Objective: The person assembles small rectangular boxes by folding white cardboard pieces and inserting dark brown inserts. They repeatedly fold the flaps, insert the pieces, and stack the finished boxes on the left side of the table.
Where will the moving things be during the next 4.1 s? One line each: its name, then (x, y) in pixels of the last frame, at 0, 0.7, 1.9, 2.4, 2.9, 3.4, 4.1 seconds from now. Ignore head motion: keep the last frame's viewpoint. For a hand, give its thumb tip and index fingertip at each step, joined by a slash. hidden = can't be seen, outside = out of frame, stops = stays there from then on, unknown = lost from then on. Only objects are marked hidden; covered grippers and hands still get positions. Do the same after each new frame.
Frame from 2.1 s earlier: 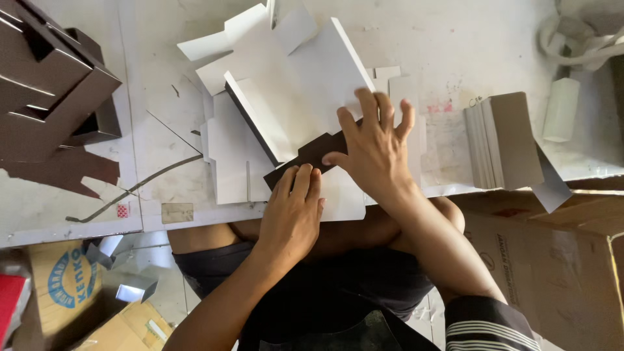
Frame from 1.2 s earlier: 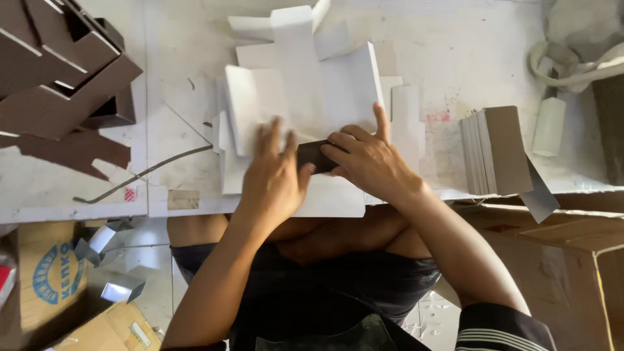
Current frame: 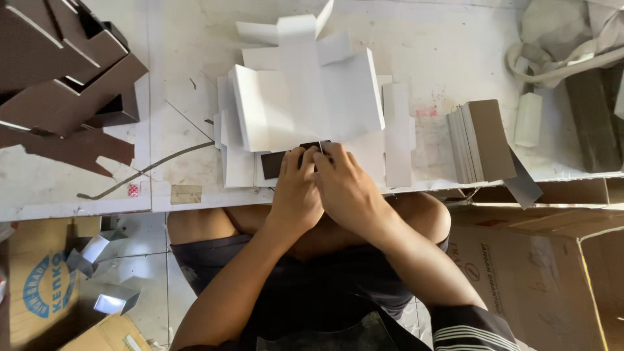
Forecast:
brown and white folding cardboard box: (307, 100) (322, 103) (332, 105) (328, 98) (345, 91) (325, 127) (314, 124)
left hand: (326, 177)/(326, 162) (289, 157)/(235, 128) (315, 183)/(287, 136) (316, 180)/(312, 152) (268, 107)/(268, 90) (260, 148)/(244, 124) (264, 137)/(249, 124)
right hand: (313, 176)/(313, 158) (370, 158)/(375, 136) (313, 184)/(314, 166) (329, 182)/(326, 174) (458, 139)/(472, 126) (403, 158)/(404, 138) (361, 139)/(367, 120)

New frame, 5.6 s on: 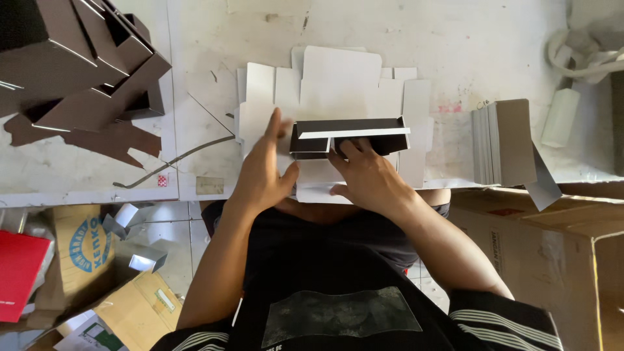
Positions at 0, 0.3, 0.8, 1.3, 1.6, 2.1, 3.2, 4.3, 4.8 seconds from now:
brown and white folding cardboard box: (349, 138) (350, 143) (352, 140) (348, 131) (336, 104) (332, 108) stops
left hand: (292, 164)/(276, 110) (282, 169)/(299, 126) (299, 158)/(302, 127) (300, 160)/(296, 122) (311, 164)/(287, 110) (320, 158)/(321, 161) (326, 167)/(320, 169) (323, 157)/(328, 163) (325, 164)/(329, 169)
right hand: (335, 190)/(329, 153) (341, 163)/(347, 164) (310, 178)/(317, 164) (302, 178)/(308, 153) (319, 158)/(326, 164) (331, 180)/(329, 160) (328, 177)/(333, 160) (339, 175)/(348, 169) (342, 169)/(345, 154)

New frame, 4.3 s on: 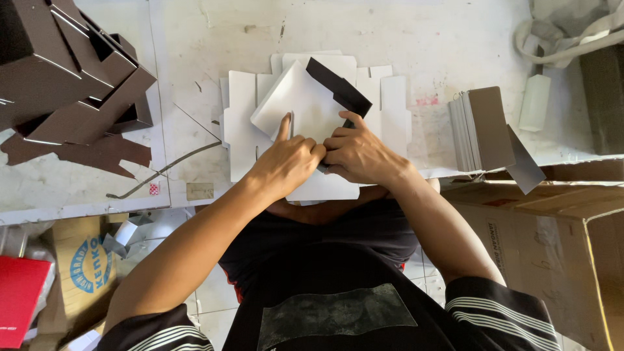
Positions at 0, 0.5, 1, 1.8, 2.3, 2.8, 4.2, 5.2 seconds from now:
brown and white folding cardboard box: (312, 109) (311, 109) (313, 106) (319, 113) (321, 113) (322, 114) (318, 128) (324, 126)
left hand: (307, 154)/(312, 160) (310, 161)/(315, 166) (310, 160)/(320, 160) (307, 169)/(307, 160) (304, 163)/(305, 157) (309, 167)/(310, 159) (295, 145)/(294, 142) (314, 159)/(317, 161)
right hand: (325, 171)/(333, 164) (329, 166)/(329, 151) (331, 160)/(335, 148) (322, 157)/(330, 161) (329, 166)/(327, 163) (334, 167)/(326, 166) (348, 142)/(344, 142) (337, 149)/(332, 153)

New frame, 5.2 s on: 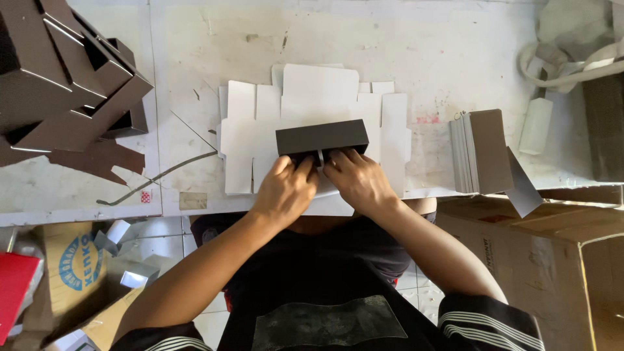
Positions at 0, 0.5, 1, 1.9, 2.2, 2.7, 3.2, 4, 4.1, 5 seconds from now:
brown and white folding cardboard box: (322, 141) (322, 145) (325, 153) (324, 149) (323, 136) (328, 151) (328, 149) (325, 148) (325, 148) (300, 151)
left hand: (310, 175)/(314, 177) (315, 178)/(319, 180) (275, 180)/(293, 153) (293, 174)/(292, 148) (293, 160)/(281, 133) (311, 183)/(321, 178) (310, 187)/(313, 191) (311, 191)/(318, 183) (309, 192)/(316, 184) (299, 172)/(303, 178)
right hand: (334, 166)/(329, 169) (323, 202)/(322, 168) (323, 167)/(328, 174) (291, 185)/(299, 164) (296, 172)/(306, 174) (319, 195)/(324, 180) (321, 191)/(320, 165) (324, 193)/(312, 152) (324, 193)/(312, 153) (312, 200)/(321, 183)

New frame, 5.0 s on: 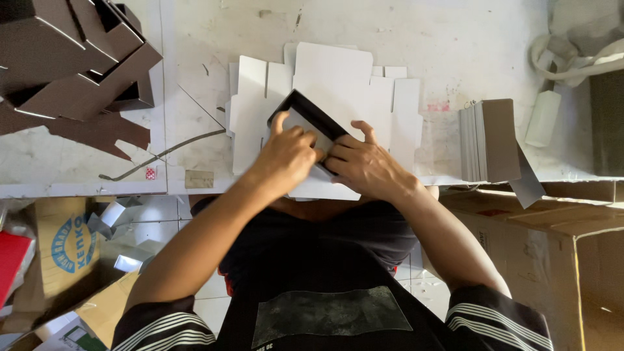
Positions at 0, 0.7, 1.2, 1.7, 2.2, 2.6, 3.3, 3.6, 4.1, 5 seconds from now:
brown and white folding cardboard box: (312, 132) (309, 130) (312, 132) (320, 142) (332, 152) (333, 156) (330, 168) (333, 162) (346, 148) (339, 150)
dark brown insert card: (527, 179) (527, 179) (527, 179) (527, 179) (527, 179) (527, 179) (527, 179) (527, 179) (527, 179) (596, 169)
left hand: (311, 153)/(314, 160) (304, 146)/(305, 153) (305, 146)/(304, 156) (299, 170)/(292, 101) (317, 182)/(283, 105) (325, 189)/(293, 111) (308, 195)/(295, 133) (326, 193)/(301, 132) (336, 174)/(321, 130) (328, 175)/(318, 138)
right hand: (324, 182)/(333, 166) (329, 163)/(333, 170) (324, 189)/(326, 171) (343, 165)/(342, 150) (344, 188)/(392, 107) (359, 205)/(392, 118) (358, 199)/(362, 138) (360, 189)/(368, 134) (493, 175)/(500, 171) (600, 215)/(610, 218)

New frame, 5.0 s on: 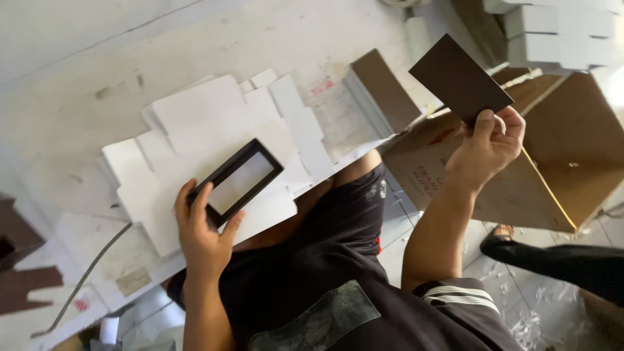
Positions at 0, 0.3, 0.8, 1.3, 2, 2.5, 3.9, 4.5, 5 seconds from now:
brown and white folding cardboard box: (237, 183) (230, 187) (229, 184) (231, 184) (227, 181) (224, 182) outside outside outside
dark brown insert card: (460, 80) (288, 148) (240, 178) (243, 171) (238, 177) (237, 177) hidden hidden hidden
left hand: (241, 211)/(210, 185) (240, 211)/(185, 183) (240, 209)/(184, 180) (239, 210)/(184, 181) (231, 212)/(205, 196) (233, 214)/(215, 204) outside outside outside
right hand: (488, 115)/(496, 114) (324, 138)/(330, 123) (260, 164)/(256, 147) (270, 153)/(266, 141) (272, 170)/(258, 150) (258, 156)/(260, 151) (256, 213)/(239, 196) (246, 223)/(230, 205) (260, 229)/(236, 192)

